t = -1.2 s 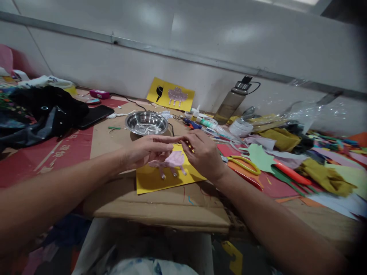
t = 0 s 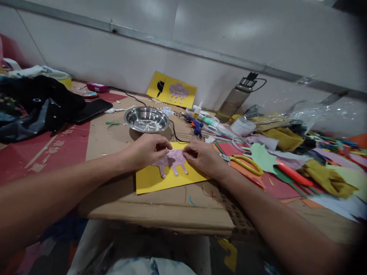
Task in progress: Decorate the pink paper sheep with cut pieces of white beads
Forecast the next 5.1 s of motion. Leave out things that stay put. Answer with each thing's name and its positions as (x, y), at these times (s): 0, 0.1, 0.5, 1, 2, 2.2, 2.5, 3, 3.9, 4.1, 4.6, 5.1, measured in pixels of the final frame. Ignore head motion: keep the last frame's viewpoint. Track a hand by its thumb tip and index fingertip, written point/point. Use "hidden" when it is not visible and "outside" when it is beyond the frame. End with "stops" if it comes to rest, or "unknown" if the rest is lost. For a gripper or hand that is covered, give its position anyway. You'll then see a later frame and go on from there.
short white bead strand: (177, 151) (176, 152) (175, 154) (175, 153) (166, 153) stops
bunch of white bead strands: (146, 123) (146, 123) (146, 123) (146, 123) (146, 123) (146, 123) (152, 124) (147, 114) (138, 83) (135, 82) (132, 74) (133, 75)
left hand: (168, 152)/(172, 151) (167, 155)/(171, 156) (168, 157)/(169, 159) (166, 157)/(169, 159) (143, 120)/(143, 121) (146, 121)/(145, 122) (148, 126)/(147, 126) (150, 107)/(148, 111) (151, 70)/(151, 68) (149, 77)/(148, 77) (147, 73)/(147, 73) (144, 70)/(144, 71)
right hand: (185, 153)/(183, 155) (185, 153)/(182, 155) (183, 155)/(181, 158) (185, 153)/(181, 154) (188, 147)/(183, 148) (188, 147)/(183, 149) (187, 149)/(182, 151) (186, 149)/(182, 152) (165, 121)/(162, 125) (158, 119)/(155, 121) (149, 129)/(148, 131) (154, 113)/(153, 114)

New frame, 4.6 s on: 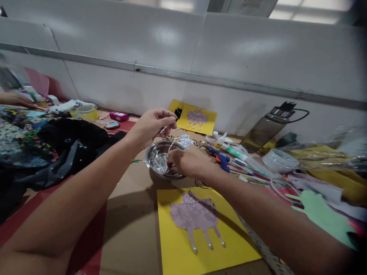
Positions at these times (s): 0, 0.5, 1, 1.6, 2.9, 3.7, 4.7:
bunch of white bead strands: (170, 144) (171, 142) (165, 138) (167, 139) (166, 138) (169, 148) (169, 144)
left hand: (176, 119)/(176, 120) (173, 116)/(172, 117) (168, 112)/(170, 113) (171, 115)/(171, 117) (166, 108)/(168, 112) (182, 139)/(179, 139) (178, 130)/(178, 132)
right hand: (172, 168)/(172, 170) (179, 153)/(178, 153) (187, 148)/(184, 148) (183, 147)/(181, 147) (180, 138)/(179, 136) (181, 133)/(180, 135) (180, 159)/(182, 158)

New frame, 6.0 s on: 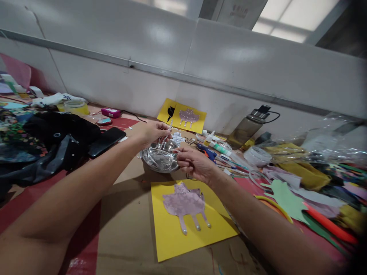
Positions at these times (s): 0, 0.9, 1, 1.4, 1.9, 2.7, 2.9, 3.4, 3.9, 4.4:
bunch of white bead strands: (163, 145) (165, 148) (165, 148) (166, 131) (161, 119) (162, 122) (162, 122) (164, 124) (164, 125) (165, 129)
short white bead strand: (178, 152) (183, 161) (183, 161) (190, 158) (170, 149) hidden hidden hidden hidden hidden
left hand: (170, 134)/(170, 136) (174, 140)/(172, 141) (174, 140)/(173, 142) (172, 120)/(170, 119) (163, 102)/(165, 100) (166, 104)/(167, 101) (167, 104)/(168, 103) (170, 106)/(169, 104) (171, 106)/(169, 105) (173, 111)/(170, 111)
right hand: (177, 154)/(177, 151) (180, 154)/(179, 154) (180, 153)/(179, 155) (184, 152)/(185, 153) (170, 150)/(171, 152) (157, 169)/(159, 169) (159, 166)/(161, 168) (157, 167)/(158, 169) (167, 143)/(170, 143) (170, 148)/(170, 148)

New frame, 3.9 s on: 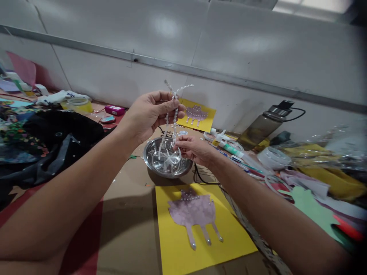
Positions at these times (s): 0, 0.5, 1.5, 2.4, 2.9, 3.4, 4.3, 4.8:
bunch of white bead strands: (171, 125) (172, 129) (172, 131) (172, 130) (173, 133) (172, 135) (169, 137) (168, 143)
short white bead strand: hidden hidden hidden hidden hidden hidden (178, 147) (194, 154)
left hand: (180, 102)/(177, 101) (181, 108)/(178, 108) (183, 109)/(179, 109) (183, 111)/(178, 110) (183, 113)/(179, 111) (184, 116)/(182, 114) (178, 119)/(176, 118) (178, 128)/(177, 126)
right hand: (173, 143)/(176, 144) (177, 150)/(177, 150) (167, 160)/(168, 161) (172, 145)/(175, 149) (169, 159)/(167, 158) unknown

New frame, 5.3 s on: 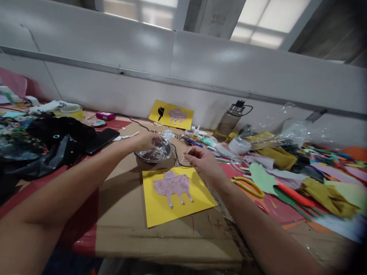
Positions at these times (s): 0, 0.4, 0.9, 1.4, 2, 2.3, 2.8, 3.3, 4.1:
bunch of white bead strands: (155, 151) (151, 160) stops
short white bead strand: (187, 154) (189, 144) (190, 157) (188, 160) (186, 157) (187, 157) (184, 158) (185, 153) (188, 158)
left hand: (157, 148)/(162, 143) (182, 141)/(178, 152) (188, 155)/(187, 164) (186, 156)/(185, 163) (184, 157)/(179, 163) (183, 158)/(180, 162) (181, 158)/(180, 161) (175, 155)/(175, 158) (189, 161)/(191, 155)
right hand: (183, 155)/(186, 155) (195, 151)/(194, 151) (195, 155)/(193, 155) (193, 158)/(190, 158) (194, 156)/(191, 149) (191, 159)/(193, 158) (189, 163)/(188, 155) (193, 156)/(191, 155) (194, 163)/(185, 164)

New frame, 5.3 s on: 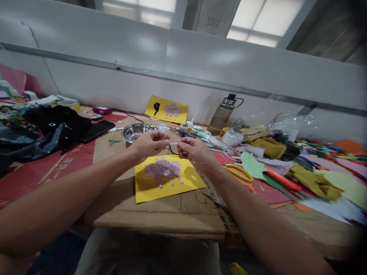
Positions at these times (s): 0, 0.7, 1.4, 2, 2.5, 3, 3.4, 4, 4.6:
short white bead strand: (173, 144) (176, 146) (174, 146) (171, 140) (164, 133) (157, 125) (149, 116) (143, 113) (145, 116)
left hand: (171, 143)/(169, 140) (175, 148)/(175, 148) (174, 147)/(175, 151) (170, 137)/(169, 140) (160, 129)/(162, 130) (153, 124)/(154, 124) (145, 117)/(145, 115) (138, 114)/(139, 111) (142, 116)/(144, 115)
right hand: (176, 144)/(179, 147) (175, 144)/(179, 148) (173, 146)/(176, 149) (177, 142)/(181, 147) (179, 141)/(183, 145) (181, 140)/(185, 143) (184, 141)/(189, 142) (174, 148)/(177, 151) (145, 192)/(149, 190)

